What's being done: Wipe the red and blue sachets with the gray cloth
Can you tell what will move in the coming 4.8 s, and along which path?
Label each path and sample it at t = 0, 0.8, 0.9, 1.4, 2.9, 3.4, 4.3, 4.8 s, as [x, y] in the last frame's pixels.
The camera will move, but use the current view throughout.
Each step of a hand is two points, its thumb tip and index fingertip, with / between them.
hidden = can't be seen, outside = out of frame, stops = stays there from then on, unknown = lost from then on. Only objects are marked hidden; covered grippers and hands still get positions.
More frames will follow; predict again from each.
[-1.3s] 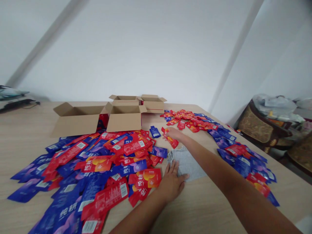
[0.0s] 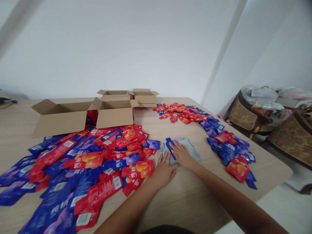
gray cloth: [182, 150] [181, 151] [179, 151] [178, 153] [179, 156] [180, 155] [181, 153] [177, 149]
blue sachet: [171, 146] [170, 141] [170, 137] [161, 129] [116, 139] stops
red sachet: hidden hidden hidden hidden [181, 148] [178, 157] [182, 134] [183, 156]
left hand: [175, 170]/[180, 163] [175, 171]/[179, 163] [175, 171]/[179, 163] [175, 171]/[179, 164] [174, 170]/[173, 155] [174, 171]/[174, 155] [176, 170]/[175, 158] [178, 171]/[175, 159]
right hand: [173, 150]/[170, 143] [173, 150]/[170, 143] [170, 145]/[170, 139] [161, 130]/[159, 127] [182, 133]/[178, 134] [169, 144]/[168, 138] [176, 124]/[180, 124] [185, 161]/[181, 155]

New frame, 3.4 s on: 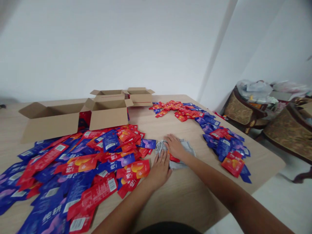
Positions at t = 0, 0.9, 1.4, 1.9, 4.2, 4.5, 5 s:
gray cloth: [176, 154] [178, 152] [173, 148] [169, 145] [170, 151] [172, 151] [173, 154]
red sachet: [174, 157] [177, 134] [178, 157] [177, 147] [106, 134] stops
red sachet: hidden hidden hidden hidden [160, 113] [157, 115] [161, 121]
left hand: [171, 170]/[170, 155] [172, 170]/[172, 158] [175, 171]/[172, 159] [173, 170]/[176, 164] [171, 170]/[168, 156] [166, 165]/[169, 158] [171, 168]/[169, 157]
right hand: [166, 143]/[165, 138] [171, 123]/[176, 123] [181, 161]/[177, 154] [177, 150]/[172, 146] [152, 123]/[153, 120] [160, 118]/[159, 113] [163, 126]/[162, 124]

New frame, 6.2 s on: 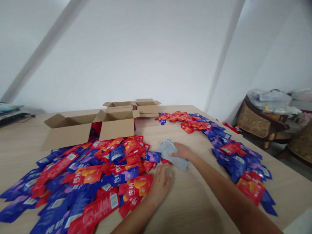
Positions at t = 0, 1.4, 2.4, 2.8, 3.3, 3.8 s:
gray cloth: [172, 153] [156, 156] [163, 167] [174, 158] [168, 175] [158, 165]
red sachet: [166, 161] [161, 179] [159, 161] [172, 183] [160, 167] hidden
left hand: [169, 176]/[171, 170] [161, 164]/[165, 162] [162, 164]/[163, 160] [173, 172]/[174, 167] [160, 163]/[162, 162] unknown
right hand: [171, 156]/[173, 145] [164, 162]/[162, 158] [162, 164]/[162, 160] [169, 157]/[168, 159] [166, 162]/[168, 170] [156, 175]/[157, 159]

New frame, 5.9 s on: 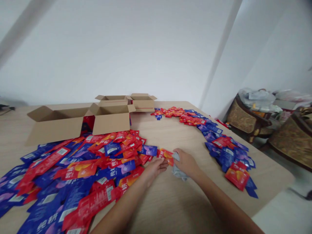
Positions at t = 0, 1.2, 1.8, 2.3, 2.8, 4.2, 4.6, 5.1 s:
gray cloth: [179, 168] [160, 166] [164, 164] [170, 155] [149, 174] [180, 154] stops
red sachet: [166, 156] hidden [156, 154] [165, 166] [157, 155] [104, 139] stops
right hand: [174, 160]/[173, 153] [157, 161]/[156, 151] [162, 156]/[163, 149] [168, 150]/[169, 150] [149, 174]/[149, 163] [195, 147]/[198, 145] [198, 146]/[205, 142] [184, 149]/[186, 143]

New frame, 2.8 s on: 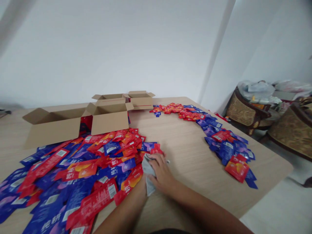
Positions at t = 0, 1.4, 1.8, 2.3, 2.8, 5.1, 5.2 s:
gray cloth: [149, 171] [179, 150] [179, 150] [179, 150] [179, 150] [145, 178] [150, 169]
red sachet: [156, 151] [99, 139] stops
blue sachet: hidden hidden hidden [181, 143] [185, 141] hidden [162, 151]
left hand: [154, 158]/[156, 154] [149, 142]/[158, 147] [177, 174]/[178, 190] [165, 155]/[166, 165] [163, 154]/[167, 156] unknown
right hand: [150, 170]/[150, 160] [195, 142]/[198, 140] [197, 141]/[204, 136] [184, 144]/[186, 139] [182, 139]/[185, 133] [143, 179]/[144, 173] [150, 165]/[151, 162]

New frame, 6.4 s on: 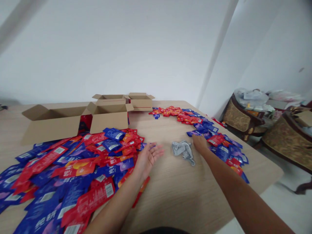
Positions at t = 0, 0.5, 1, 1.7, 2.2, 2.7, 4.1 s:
gray cloth: [183, 151] [187, 148] [154, 164] [175, 147] [149, 172] [154, 168] [189, 142]
blue sachet: [194, 134] [159, 157] [161, 149] [161, 152] hidden hidden [112, 133]
left hand: [150, 143]/[156, 143] [155, 152]/[162, 151] [153, 155]/[158, 153] [159, 156]/[158, 151] unknown
right hand: [196, 138]/[194, 138] [172, 153]/[169, 147] [156, 165]/[153, 158] [175, 148]/[172, 147] [150, 176]/[147, 169] [151, 171]/[149, 165] [212, 140]/[212, 139]

